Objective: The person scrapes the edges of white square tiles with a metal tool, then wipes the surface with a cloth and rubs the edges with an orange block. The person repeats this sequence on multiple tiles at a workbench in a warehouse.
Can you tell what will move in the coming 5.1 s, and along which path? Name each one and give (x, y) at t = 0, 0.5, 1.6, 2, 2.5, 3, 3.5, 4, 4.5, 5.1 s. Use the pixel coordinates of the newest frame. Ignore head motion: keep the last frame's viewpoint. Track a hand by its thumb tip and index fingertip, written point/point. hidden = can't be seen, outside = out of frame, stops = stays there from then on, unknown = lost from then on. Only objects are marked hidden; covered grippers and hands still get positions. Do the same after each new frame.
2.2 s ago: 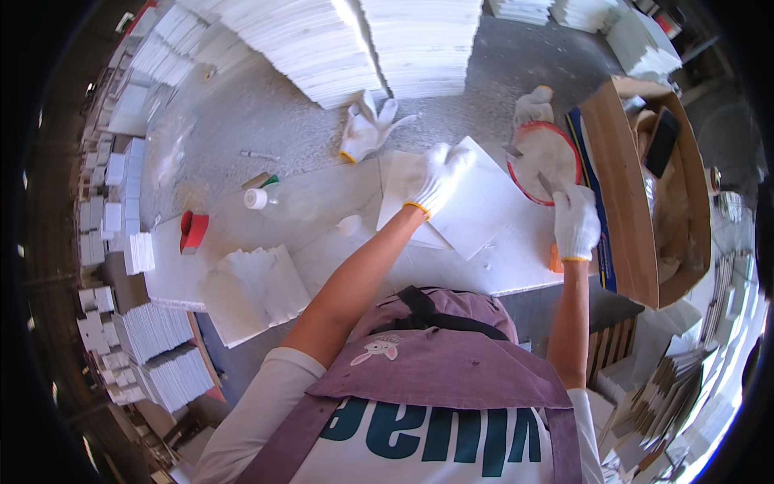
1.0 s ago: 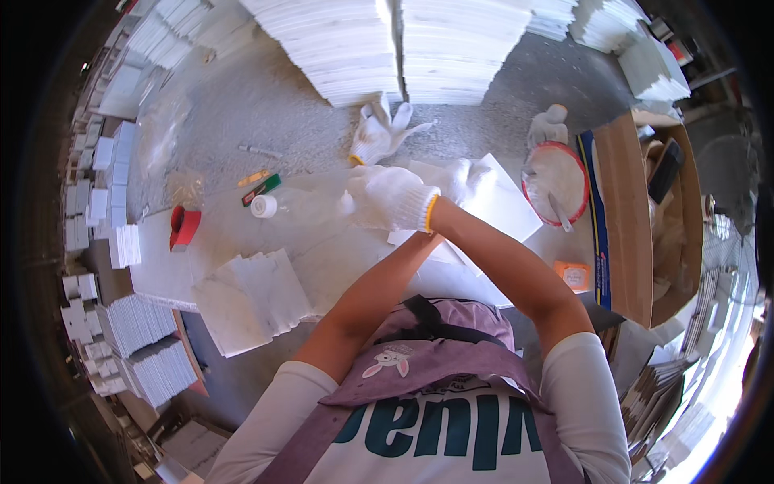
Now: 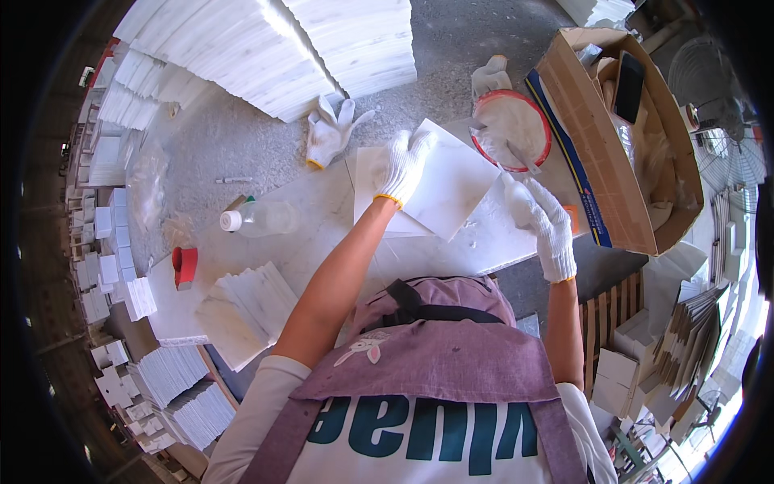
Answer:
small white glue bottle: (518, 197) (516, 192) (515, 189) (515, 189) (516, 190) (518, 190) (427, 154) (362, 204) (331, 231) (311, 238)
left hand: (431, 139)/(416, 151) (429, 140)/(414, 152) (429, 141)/(413, 152) (432, 139)/(414, 145) (432, 139)/(415, 150) (434, 136)/(423, 147) (438, 145)/(429, 151) (395, 159)/(392, 167) stops
right hand: (530, 203)/(528, 183) (529, 188)/(522, 174) (525, 185)/(522, 173) (527, 185)/(524, 175) (530, 188)/(526, 176) (534, 186)/(530, 175) (438, 181)/(429, 159) (333, 233)/(326, 219) (334, 235)/(324, 230) (327, 231)/(303, 225)

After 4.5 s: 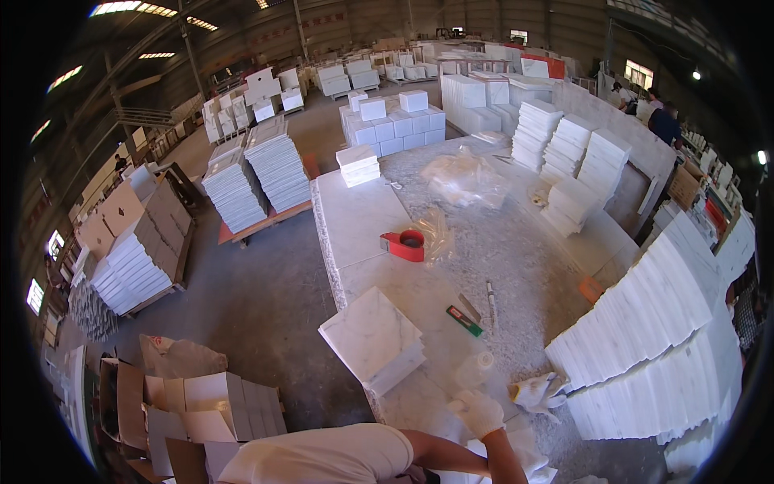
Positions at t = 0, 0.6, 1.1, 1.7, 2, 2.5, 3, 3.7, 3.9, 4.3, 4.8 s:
white square marble tile: hidden hidden (507, 483) (504, 479) outside (499, 473) (495, 468) (496, 472) stops
left hand: (516, 438)/(506, 435) (520, 441)/(510, 436) (539, 468)/(529, 458) (536, 464)/(529, 460) (537, 472)/(531, 458) (536, 462)/(534, 445) (533, 454)/(527, 443) (532, 457)/(527, 446) (534, 458)/(526, 448) (533, 462)/(527, 450) (521, 461)/(534, 456)
right hand: (455, 408)/(458, 398) (479, 433)/(482, 414) outside outside outside outside outside outside outside outside outside

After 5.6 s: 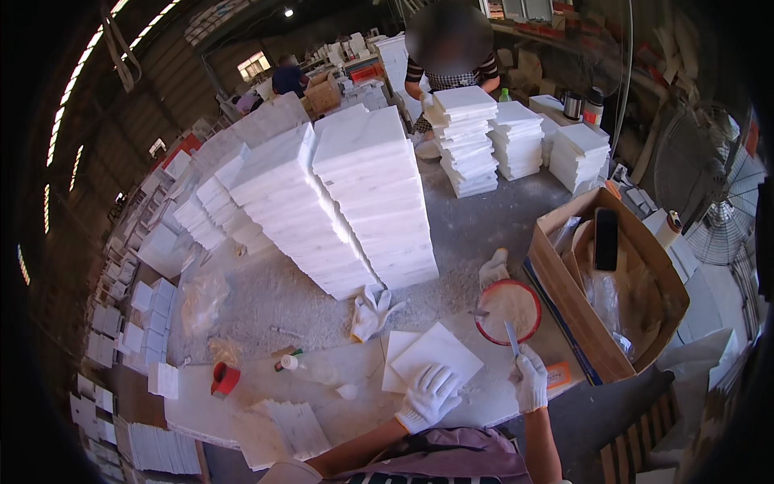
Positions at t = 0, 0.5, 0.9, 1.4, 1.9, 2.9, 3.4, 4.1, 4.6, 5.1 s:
flat metal scraper blade: (512, 339) (507, 342) (500, 351) (493, 362) (459, 351) (454, 351) (456, 358) (455, 360) (458, 371) (458, 363)
left hand: (458, 399)/(457, 377) (449, 405)/(449, 384) (438, 408)/(443, 395) (424, 411)/(429, 403) (444, 397)/(448, 380) stops
right hand: (521, 356)/(520, 347) (520, 357)/(515, 351) (516, 363)/(511, 359) (511, 375)/(509, 368) (480, 355)/(477, 348) (478, 357)/(472, 347) (479, 364)/(471, 355) (478, 363)/(470, 353) (482, 370)/(472, 362) (480, 364)/(474, 354)

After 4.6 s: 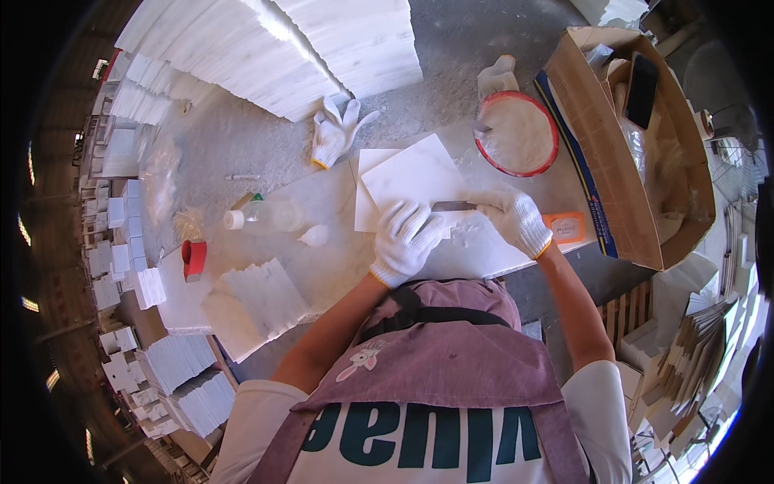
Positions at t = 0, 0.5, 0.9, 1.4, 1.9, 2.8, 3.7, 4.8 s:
flat metal scraper blade: (453, 206) (453, 195) (456, 196) (454, 195) (499, 232) (474, 250) (457, 186) (511, 160)
left hand: (436, 236)/(443, 220) (438, 236)/(443, 221) (437, 235)/(444, 220) (437, 235)/(443, 220) (436, 235)/(442, 219) (471, 266)/(458, 266) (425, 139)/(411, 139) (410, 124)/(400, 130)
right hand: (482, 206)/(471, 193) (481, 198)/(473, 184) (486, 202)/(478, 187) (484, 198)/(475, 186) (518, 253)/(513, 240) (486, 271)/(481, 262) (463, 212)/(462, 206) (523, 167)/(515, 159)

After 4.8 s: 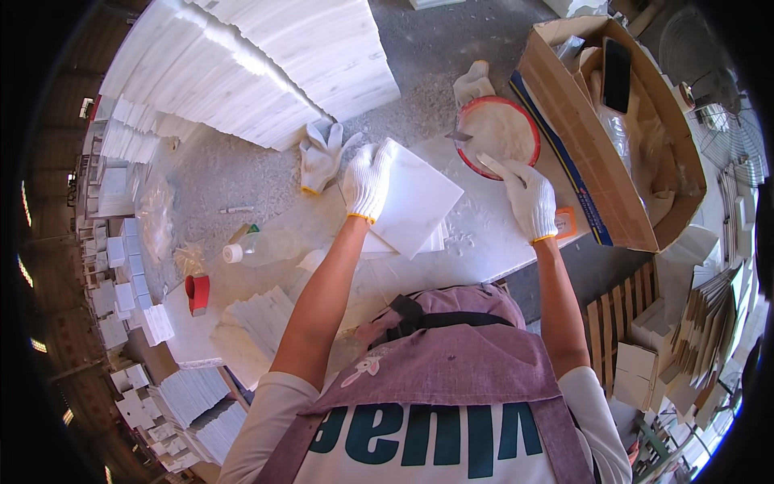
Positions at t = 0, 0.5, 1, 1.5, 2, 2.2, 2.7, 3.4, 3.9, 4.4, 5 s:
flat metal scraper blade: (493, 166) (487, 181) (475, 190) (476, 188) (476, 193) (499, 172) (461, 183) (467, 174) (525, 154) (510, 160) (512, 165)
right hand: (506, 171)/(497, 164) (512, 196)/(507, 185) (497, 208)/(494, 194) (495, 209)/(494, 194) (498, 210)/(497, 195) (519, 196)/(519, 182) (487, 197)/(484, 184) (490, 193)/(491, 179) (530, 166)/(531, 156) (524, 171)/(528, 158) (329, 224)/(313, 222)

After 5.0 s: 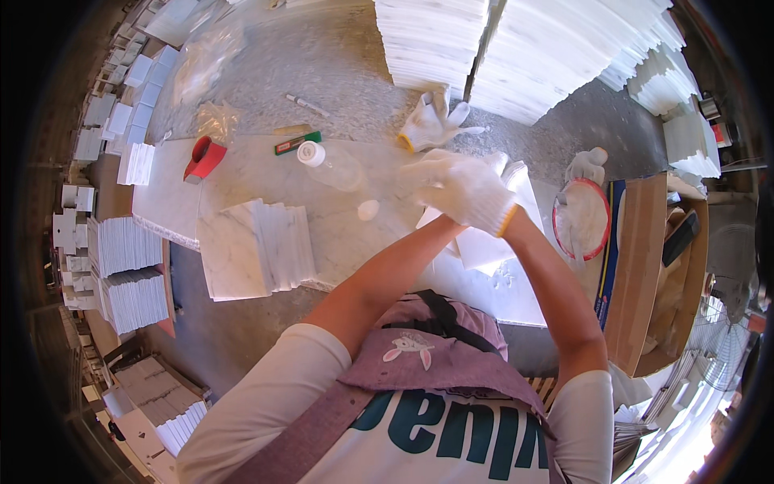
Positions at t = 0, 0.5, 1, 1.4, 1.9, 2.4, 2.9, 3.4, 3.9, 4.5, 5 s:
white square marble tile: hidden hidden hidden (495, 218) (495, 218) (495, 219) (495, 219) (494, 219) (494, 219) (497, 219) (513, 220)
small white glue bottle: (368, 209) (365, 208) (537, 262) (565, 283) (554, 269) (552, 266) (553, 266) (553, 267) (554, 267) (562, 259) (409, 154)
right hand: (424, 195)/(408, 180) (365, 205)/(371, 206) (517, 273)/(526, 243) (567, 295)/(575, 271) (562, 269)/(563, 252) (557, 261)/(559, 246) (558, 260)/(558, 246) (556, 259)/(560, 245) (559, 260)/(560, 246) (559, 270)/(546, 241) (388, 167)/(390, 151)

